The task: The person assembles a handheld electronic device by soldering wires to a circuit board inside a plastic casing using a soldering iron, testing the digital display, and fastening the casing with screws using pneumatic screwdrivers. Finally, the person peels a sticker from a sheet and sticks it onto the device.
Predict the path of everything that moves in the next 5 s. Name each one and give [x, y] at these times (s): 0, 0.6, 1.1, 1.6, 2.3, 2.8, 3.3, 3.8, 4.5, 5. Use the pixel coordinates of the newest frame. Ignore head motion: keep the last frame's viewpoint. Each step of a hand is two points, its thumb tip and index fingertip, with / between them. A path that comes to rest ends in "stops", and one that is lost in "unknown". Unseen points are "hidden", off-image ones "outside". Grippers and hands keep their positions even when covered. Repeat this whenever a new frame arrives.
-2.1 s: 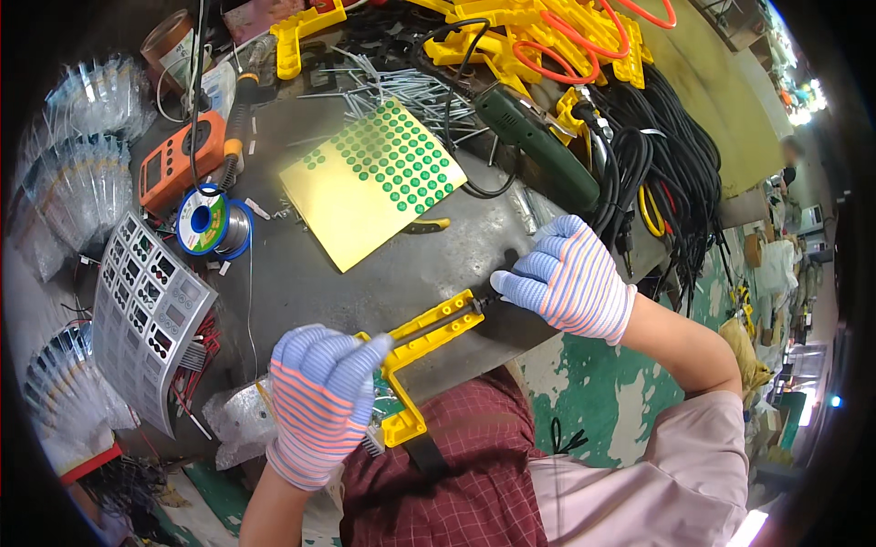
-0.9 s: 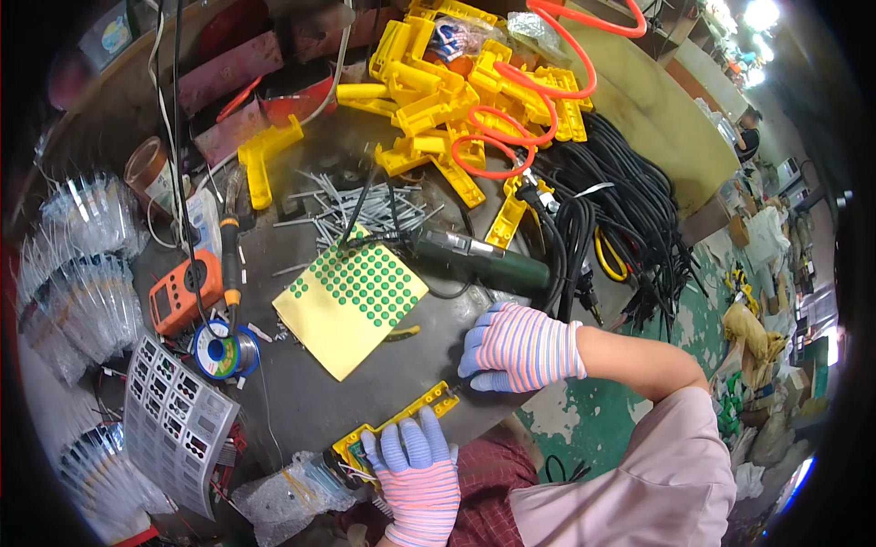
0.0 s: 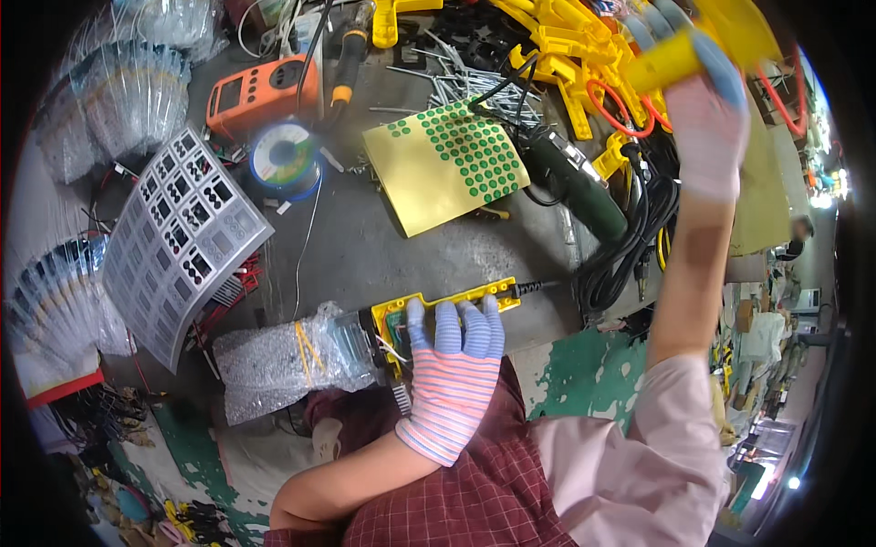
yellow handheld device with bubble-wrapped nozzle: [383, 335] [391, 335] [392, 332] [396, 333] [381, 312] [387, 312] [377, 307] [372, 308] [392, 323] [403, 324]
yellow plastic casing half: [712, 38] [641, 306] [590, 317] [449, 332] [440, 319] [437, 317] [441, 307] [425, 303] [428, 320] [442, 325]
left hand: [481, 349]/[486, 304] [490, 346]/[496, 305] [488, 347]/[496, 307] [503, 394]/[504, 369] [392, 370]/[385, 366] [416, 369]/[431, 354] [407, 362]/[414, 350] [443, 383]/[449, 376] [413, 303]/[411, 272] [471, 316]/[465, 276]
right hand: [716, 95]/[682, 62] [584, 290]/[573, 228] [514, 290]/[519, 279] [473, 337]/[465, 284] [471, 315]/[457, 275] [476, 314]/[459, 276] [373, 350]/[351, 259] [357, 256]/[326, 180] [468, 317]/[470, 264] [476, 317]/[475, 280]

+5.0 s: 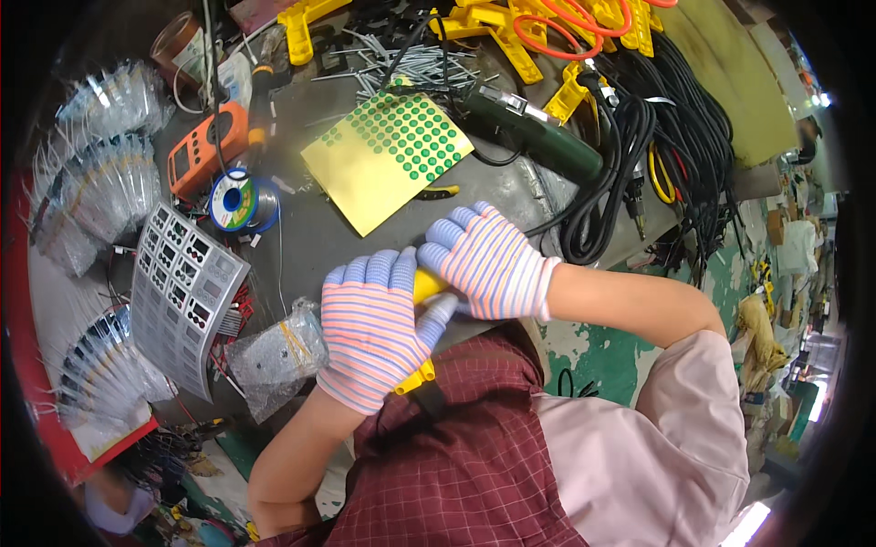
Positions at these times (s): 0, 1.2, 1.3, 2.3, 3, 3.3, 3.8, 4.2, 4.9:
yellow handheld device with bubble-wrapped nozzle: [376, 317] [350, 319] stops
yellow plastic casing half: [415, 308] [388, 311] stops
yellow sheet of green round stickers: [386, 155] [388, 4] [384, 9] [366, 48] stops
yellow and black pliers: [433, 193] [433, 193] [433, 193] [402, 90] [412, 90] stops
left hand: [433, 296]/[413, 259] [383, 242]/[380, 208] [375, 223]/[371, 189] [354, 200]/[352, 180] [337, 190]/[338, 176] [297, 252]/[306, 239] [390, 388]/[382, 381] [401, 392]/[395, 387] [400, 381]/[395, 379]
right hand: [448, 292]/[434, 257] [448, 6]/[443, 10] [447, 10]/[439, 15] [423, 112]/[438, 97] [400, 164]/[388, 154] [404, 178]/[395, 170] [440, 365]/[444, 350] [443, 389]/[446, 369] [461, 379]/[454, 365]

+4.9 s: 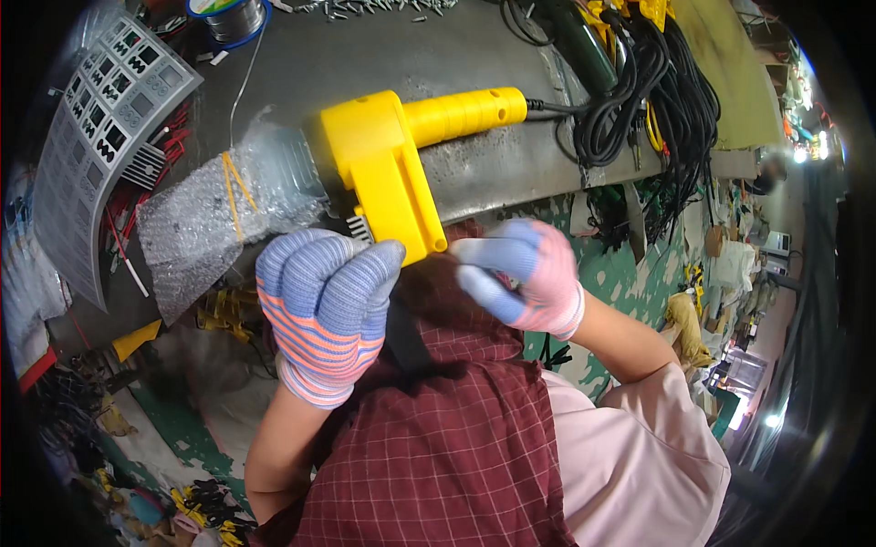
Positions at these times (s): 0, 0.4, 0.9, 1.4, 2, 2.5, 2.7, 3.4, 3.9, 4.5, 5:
yellow handheld device with bubble-wrapped nozzle: [335, 150] [335, 150] [335, 150] [328, 157] [324, 153] [334, 139] [334, 139] [385, 137] [387, 126] [354, 115] [354, 115]
yellow plastic casing half: [387, 150] [387, 150] [387, 150] [383, 158] [385, 147] [385, 136] [385, 136] [420, 149] [423, 145] [402, 134] [402, 134]
short silver screw: hidden hidden hidden hidden hidden hidden [501, 41] [495, 96] [491, 130] [502, 120] [502, 120]
left hand: [384, 263]/[385, 252] [361, 255]/[349, 245] [397, 287]/[393, 258] [423, 266]/[382, 229] [367, 156]/[350, 100] [332, 65]/[330, 36] [322, 41]/[326, 24] [472, 108]/[488, 92] [461, 146]/[475, 100] [407, 11]/outside outside
right hand: [459, 276]/[458, 250] [378, 234]/[359, 215] [441, 292]/[440, 281] [368, 103]/[371, 91] [450, 53]/[444, 34] [446, 26]/[447, 17] [512, 63]/[505, 46] [471, 165]/[493, 144] [487, 157]/[513, 126] outside [559, 94]/[564, 80]

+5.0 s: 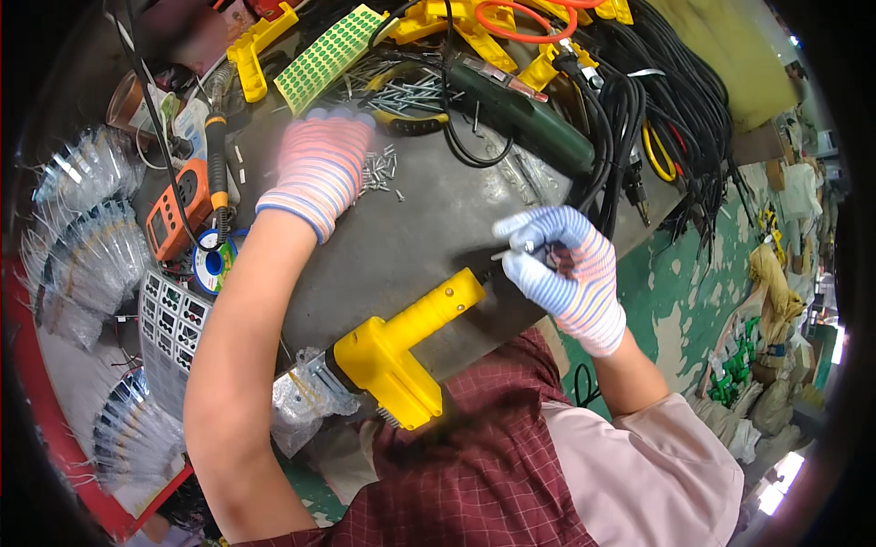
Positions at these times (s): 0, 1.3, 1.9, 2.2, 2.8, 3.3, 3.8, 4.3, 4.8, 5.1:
yellow handheld device with bubble-wrapped nozzle: [350, 360] [372, 363] [372, 356] [373, 358] [376, 350] [372, 353] [364, 356] stops
yellow plastic casing half: [389, 353] [404, 358] [404, 350] [404, 350] [411, 338] [405, 339] stops
dark green power screwdriver: [523, 118] [523, 118] [523, 118] [532, 117] [623, 56] [609, 266] [584, 298] [559, 369] [527, 378] [537, 344]
long silver screw: [502, 254] [417, 346] hidden hidden hidden hidden hidden hidden hidden hidden
left hand: [351, 155]/[355, 138] [417, 318]/[421, 297] [411, 315]/[394, 316] [447, 335]/[430, 286] [461, 319]/[432, 272] [461, 324]/[432, 286] [443, 317]/[423, 277] [456, 316]/[429, 270] stops
right hand: [507, 260]/[513, 233] [438, 355]/[430, 326] [466, 350]/[449, 311] [530, 141]/[511, 84] outside [474, 344]/[465, 298] [410, 320]/[424, 277] [503, 407]/[535, 208] [464, 395]/[497, 304] [480, 366]/[476, 288]

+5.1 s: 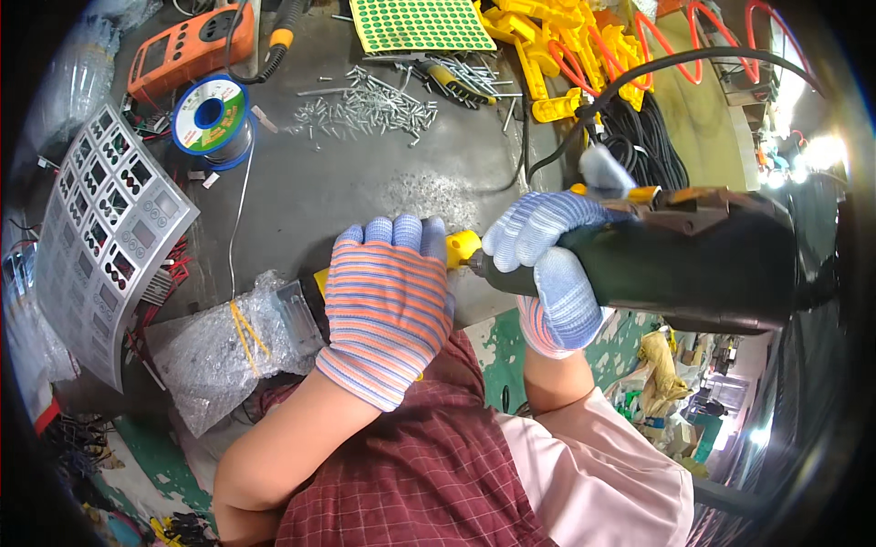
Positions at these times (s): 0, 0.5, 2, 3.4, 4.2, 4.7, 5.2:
yellow handheld device with bubble-wrapped nozzle: [333, 298] [342, 303] [325, 249] [317, 241] [330, 308] [326, 313] [324, 313]
yellow plastic casing half: [381, 290] [386, 300] [375, 235] [370, 232] [374, 306] [367, 308] [364, 309]
dark green power screwdriver: [650, 263] [582, 279] [628, 410] [487, 464] [582, 251] [547, 222] [538, 214]
left hand: [438, 285]/[433, 227] [403, 393]/[389, 364] [318, 276]/[361, 241] [330, 259]/[311, 190] [344, 350]/[306, 279] [336, 353]/[298, 295] [342, 356]/[295, 291]
right hand: [583, 288]/[588, 221] [440, 393]/[491, 124] [515, 431]/[566, 325] [414, 484]/[416, 414] [679, 207]/[618, 135] [614, 188]/[583, 156] [594, 171]/[565, 147]

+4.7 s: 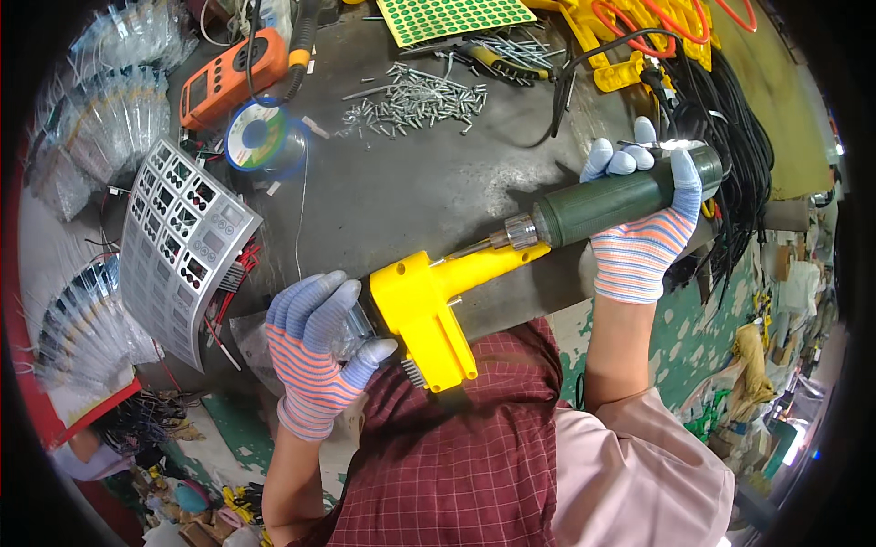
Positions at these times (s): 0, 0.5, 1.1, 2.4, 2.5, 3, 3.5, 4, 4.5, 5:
yellow handheld device with bubble-wrapped nozzle: [383, 304] [382, 303] [384, 302] [372, 297] [371, 296] [369, 297] [374, 296] [380, 295] [372, 297] [367, 293]
dark green power screwdriver: [613, 201] [602, 193] [595, 180] [624, 232] [614, 232] [597, 234] [602, 239] [611, 243] [672, 116] [571, 63]
left hand: [394, 341]/[354, 287] [399, 344]/[352, 284] [400, 346]/[357, 283] [380, 345]/[343, 339] [377, 338]/[327, 299] [382, 342]/[332, 286] [390, 337]/[348, 286] [400, 338]/[353, 281] [370, 336]/[354, 324] [368, 338]/[341, 320]
right hand: [682, 158]/[644, 122] [658, 139]/[622, 114] [626, 126]/[612, 114] [700, 184]/[652, 141] [691, 191]/[646, 152] [656, 192]/[636, 166] [651, 194]/[640, 172] [658, 201]/[647, 180] [675, 60]/[645, 29] [562, 50]/[572, 37]

